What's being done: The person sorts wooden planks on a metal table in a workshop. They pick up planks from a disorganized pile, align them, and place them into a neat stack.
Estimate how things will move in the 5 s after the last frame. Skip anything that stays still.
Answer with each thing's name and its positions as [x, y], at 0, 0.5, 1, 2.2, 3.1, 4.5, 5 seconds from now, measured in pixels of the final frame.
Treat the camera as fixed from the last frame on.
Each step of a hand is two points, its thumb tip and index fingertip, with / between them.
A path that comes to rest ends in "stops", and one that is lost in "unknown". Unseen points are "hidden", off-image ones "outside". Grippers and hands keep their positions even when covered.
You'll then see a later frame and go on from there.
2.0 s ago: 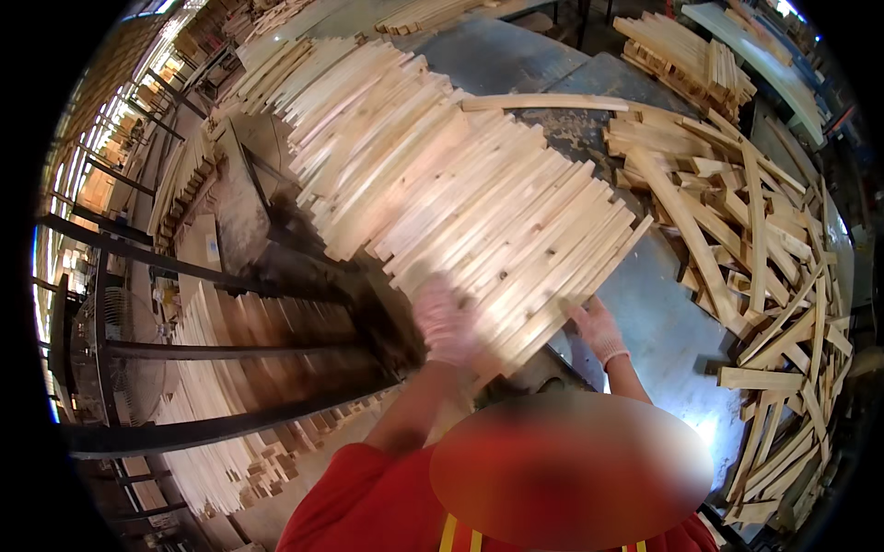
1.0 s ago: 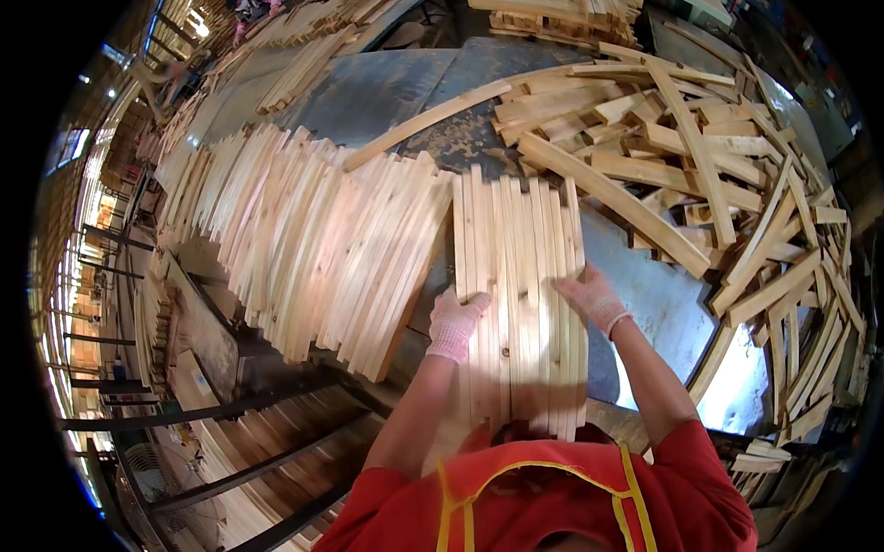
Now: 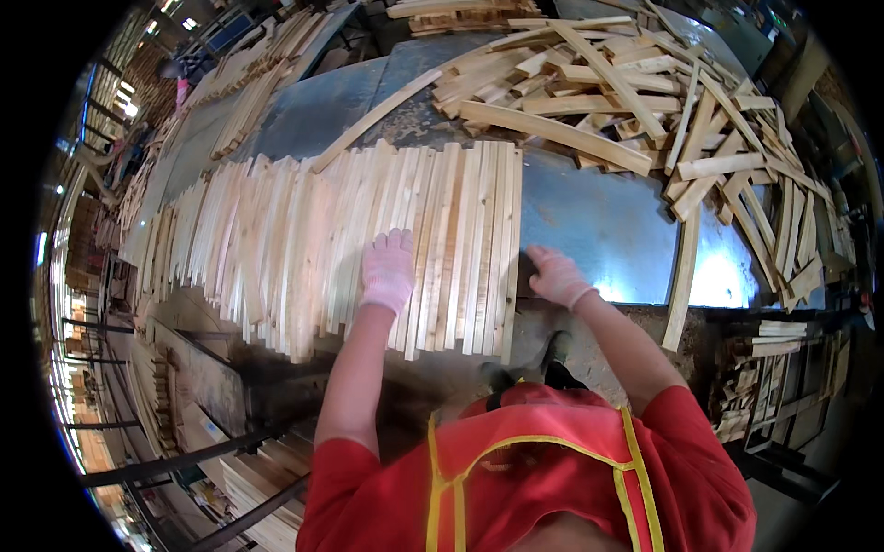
light wooden plank: [713, 170] [704, 205] [590, 242] [502, 245] hidden hidden hidden
light wooden plank: [721, 166] [721, 166] [721, 166] [608, 190] [531, 227] hidden hidden
light wooden plank: [682, 276] [682, 276] [682, 276] [597, 235] [512, 237] hidden hidden
light wooden plank: [555, 131] [555, 131] [555, 131] [555, 131] [555, 131] [544, 241] [541, 239]
left hand: [408, 260]/[405, 239] [502, 304]/[488, 262] [537, 296]/[519, 265] [557, 281]/[546, 271] [545, 310]/[516, 272] [327, 332]/[370, 328] [409, 296]/[387, 286]
right hand: [535, 274]/[535, 249] [687, 208]/[708, 211] [576, 275]/[576, 253] [629, 218]/[621, 174] [517, 262]/[539, 271] [538, 283]/[547, 257] [630, 122]/[635, 96]

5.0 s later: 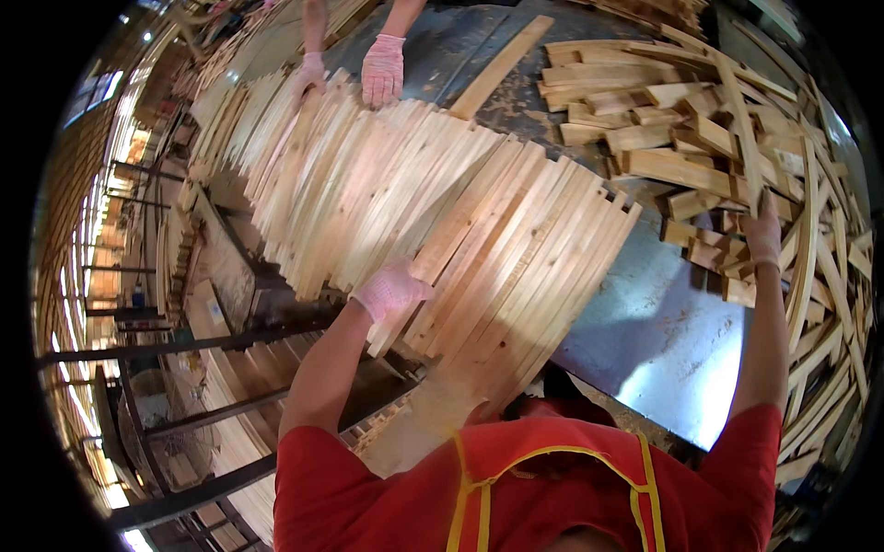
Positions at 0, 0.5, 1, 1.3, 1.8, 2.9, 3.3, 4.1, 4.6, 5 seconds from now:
light wooden plank: [743, 131] [616, 309] [597, 308] [597, 308] hidden hidden hidden hidden hidden hidden
light wooden plank: [442, 241] [476, 244] [477, 248] [469, 259] [493, 225] [488, 269] [493, 256] hidden hidden hidden
light wooden plank: hidden [707, 247] [707, 247] [730, 243] [697, 332] [697, 332] [697, 332] [712, 309] [645, 270] [581, 279]
light wooden plank: hidden hidden hidden hidden hidden hidden hidden [769, 305] [766, 283] [675, 330]
left hand: [428, 291]/[414, 267] [331, 266]/[319, 240] [428, 344]/[445, 344] [400, 345]/[419, 349] [466, 301]/[463, 257] [427, 359]/[435, 362] [471, 317]/[471, 268] [499, 337]/[491, 291] [602, 347]/[587, 315] [554, 338]/[547, 293]
right hand: [742, 215]/[761, 189] [566, 383]/[597, 363] [608, 292]/[620, 276] [695, 213]/[705, 201] [573, 308]/[602, 294] [559, 324]/[582, 303] [543, 313]/[574, 288] [668, 388]/[706, 370] [724, 318]/[763, 311] [652, 366]/[683, 333]

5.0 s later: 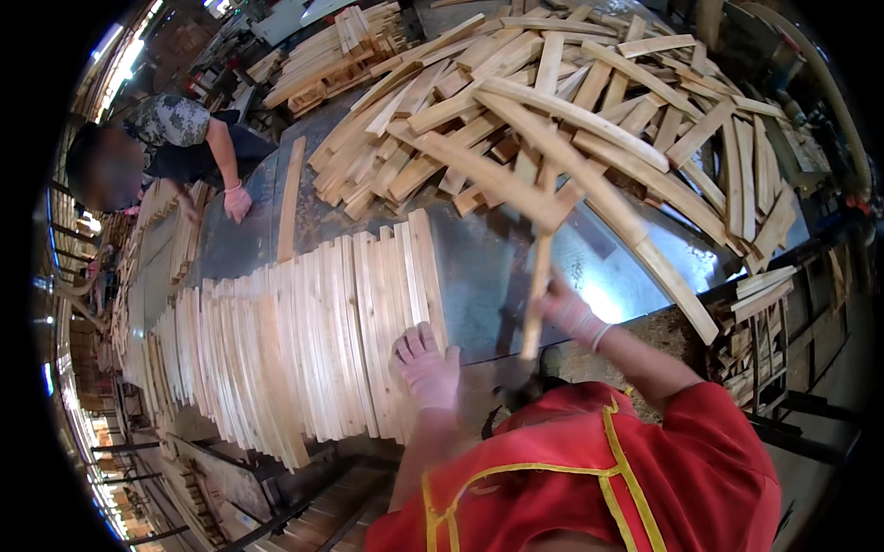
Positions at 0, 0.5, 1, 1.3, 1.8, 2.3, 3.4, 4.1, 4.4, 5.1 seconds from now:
light wooden plank: [541, 262] [511, 253] [511, 253] [511, 253] [518, 245] [515, 229] [459, 300] hidden hidden hidden
light wooden plank: [486, 177] [486, 177] [480, 180] [443, 258] [441, 294] [441, 294] hidden hidden hidden hidden
light wooden plank: [564, 159] [522, 164] [531, 133] [540, 194] [461, 297] [450, 309] hidden hidden hidden hidden
light wooden plank: [652, 184] [652, 184] [652, 184] [652, 184] [652, 184] [624, 232] [469, 306] hidden hidden hidden
light wooden plank: [577, 121] [577, 121] [577, 121] [577, 121] [577, 121] [577, 121] [577, 121] [577, 121] [542, 145] [484, 282]
light wooden plank: hidden hidden hidden hidden hidden [597, 162] [597, 162] [501, 233] [477, 306] [473, 292]
light wooden plank: [656, 269] [656, 269] [656, 269] [656, 269] [656, 269] [656, 269] [656, 269] [656, 269] [656, 269] [625, 286]
left hand: [456, 352]/[421, 326] [486, 309]/[455, 286] [476, 256]/[475, 250] [460, 369]/[447, 359] [471, 371]/[444, 348] [509, 320]/[480, 295] [488, 369]/[468, 339] [541, 327]/[511, 310] [492, 375]/[466, 350] [501, 360]/[491, 331]
right hand: [530, 303]/[541, 258] [561, 253]/[571, 207] [618, 169]/[599, 134] [586, 267]/[579, 218] [481, 380]/[479, 361] [617, 246]/[614, 206] [575, 254]/[588, 232] [536, 191]/[544, 148] [578, 192]/[579, 157] [631, 294]/[658, 260]

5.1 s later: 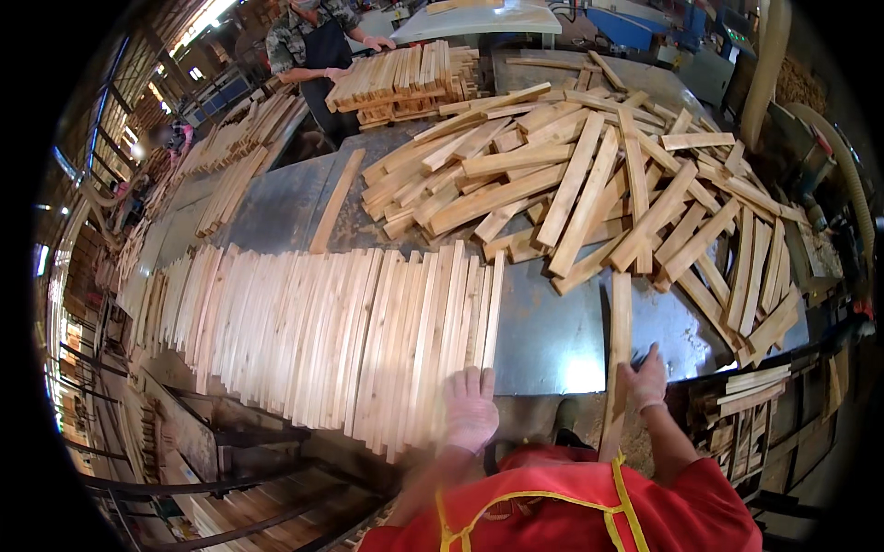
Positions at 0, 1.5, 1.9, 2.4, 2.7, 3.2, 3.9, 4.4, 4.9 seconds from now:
light wooden plank: [617, 359] [524, 330] [507, 322] hidden hidden hidden hidden hidden hidden
light wooden plank: hidden [544, 356] [517, 335] [517, 336] [517, 336] hidden hidden hidden hidden
light wooden plank: [586, 200] [586, 200] [586, 200] [583, 183] [606, 264] [537, 330] [518, 347] [520, 335] [517, 337]
light wooden plank: hidden hidden hidden hidden hidden [550, 407] [526, 328] [532, 323] [527, 336]
light wooden plank: hidden hidden hidden hidden hidden [565, 253] [558, 247] [591, 267] [536, 328]
left hand: [488, 399]/[486, 371] [537, 402]/[522, 391] [514, 397]/[483, 363] [508, 407]/[481, 374] [528, 395]/[498, 361] [550, 418]/[534, 406] [541, 408]/[504, 385] [549, 414]/[506, 387] [539, 400]/[508, 372]
right hand: [622, 368]/[654, 342] [536, 360]/[535, 344] [517, 336]/[521, 325] [604, 253]/[614, 213] [613, 308]/[610, 278] [553, 381]/[550, 363] [549, 254]/[574, 227] [583, 305]/[579, 281] [543, 373]/[536, 347]

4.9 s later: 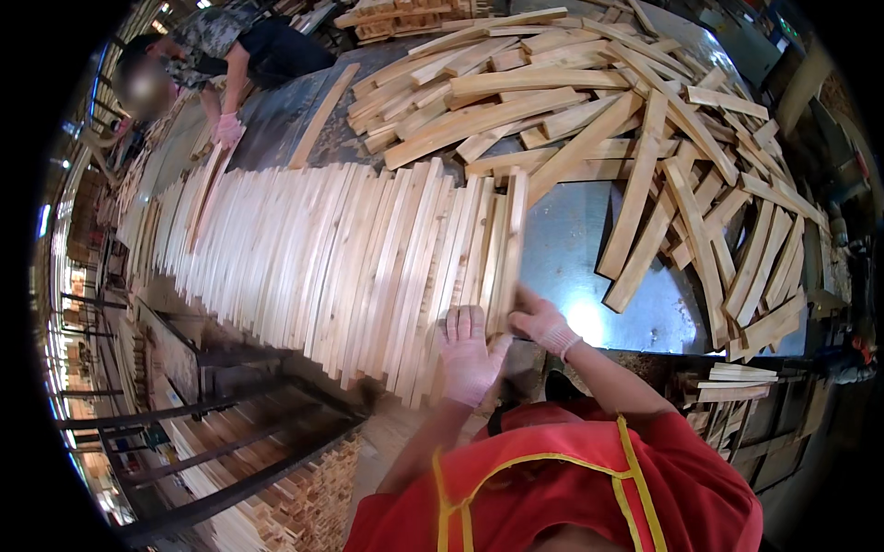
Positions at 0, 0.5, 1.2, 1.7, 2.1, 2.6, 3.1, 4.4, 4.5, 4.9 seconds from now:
light wooden plank: [583, 145] [588, 150] [511, 289] [505, 277] hidden hidden hidden hidden hidden hidden
light wooden plank: [700, 248] [700, 248] [700, 248] [614, 283] [528, 270] hidden hidden hidden hidden hidden
light wooden plank: [638, 182] [638, 182] [638, 182] [638, 182] [629, 127] [611, 206] [517, 265] hidden hidden hidden
light wooden plank: hidden hidden hidden [715, 179] [715, 179] [715, 179] [678, 219] [602, 272] [598, 281] hidden
light wooden plank: hidden hidden hidden hidden hidden hidden hidden [637, 206] [642, 209] [582, 263]
left hand: [505, 342]/[475, 306] [497, 342]/[484, 311] [515, 337]/[493, 301] [529, 342]/[515, 301] [517, 324]/[515, 288] [525, 326]/[519, 291] [532, 333]/[521, 291] [550, 344]/[531, 300] [551, 341]/[534, 298] [554, 334]/[535, 295]
right hand: [513, 313]/[512, 283] [556, 188]/[561, 186] [513, 349]/[511, 330] [608, 311]/[623, 298] [630, 186]/[651, 158] [607, 301]/[619, 276] [629, 280]/[652, 258] [621, 256]/[642, 224] [628, 257]/[645, 225] [562, 364]/[572, 331]

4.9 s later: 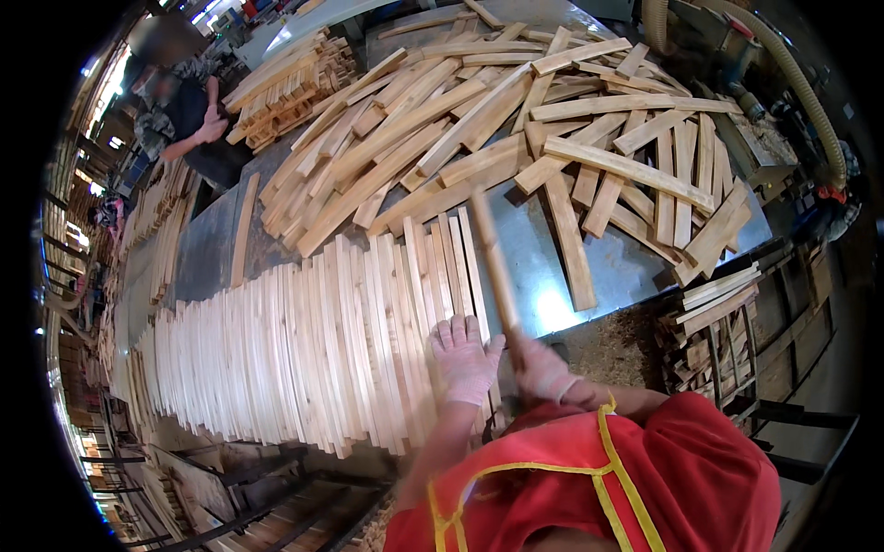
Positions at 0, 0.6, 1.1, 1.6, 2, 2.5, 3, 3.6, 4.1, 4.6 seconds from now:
light wooden plank: [497, 269] [470, 285] hidden hidden hidden hidden hidden hidden hidden hidden
light wooden plank: [566, 228] [491, 271] [484, 285] hidden hidden hidden hidden hidden hidden hidden
light wooden plank: [631, 168] [631, 168] [621, 182] [579, 257] [513, 304] [513, 304] [507, 284] [483, 281] [429, 280] [315, 318]
light wooden plank: hidden hidden hidden [447, 343] [449, 330] [423, 330] [443, 315] [316, 385] stops
left hand: [500, 341]/[467, 316] [506, 341]/[472, 316] [510, 336]/[477, 309] [420, 435]/[395, 440] [450, 425]/[460, 417] [416, 457]/[431, 450] [461, 389]/[451, 376] [511, 358]/[490, 332] [439, 354]/[430, 335] [338, 383]/[316, 357]
right hand: [516, 365]/[513, 333] [522, 358]/[509, 320] [590, 181]/[581, 149] [547, 229]/[549, 230] [510, 238]/[517, 221] [502, 249]/[505, 232] [506, 309]/[510, 279] [490, 325]/[499, 316] [431, 328]/[455, 325] [307, 344]/[322, 318]

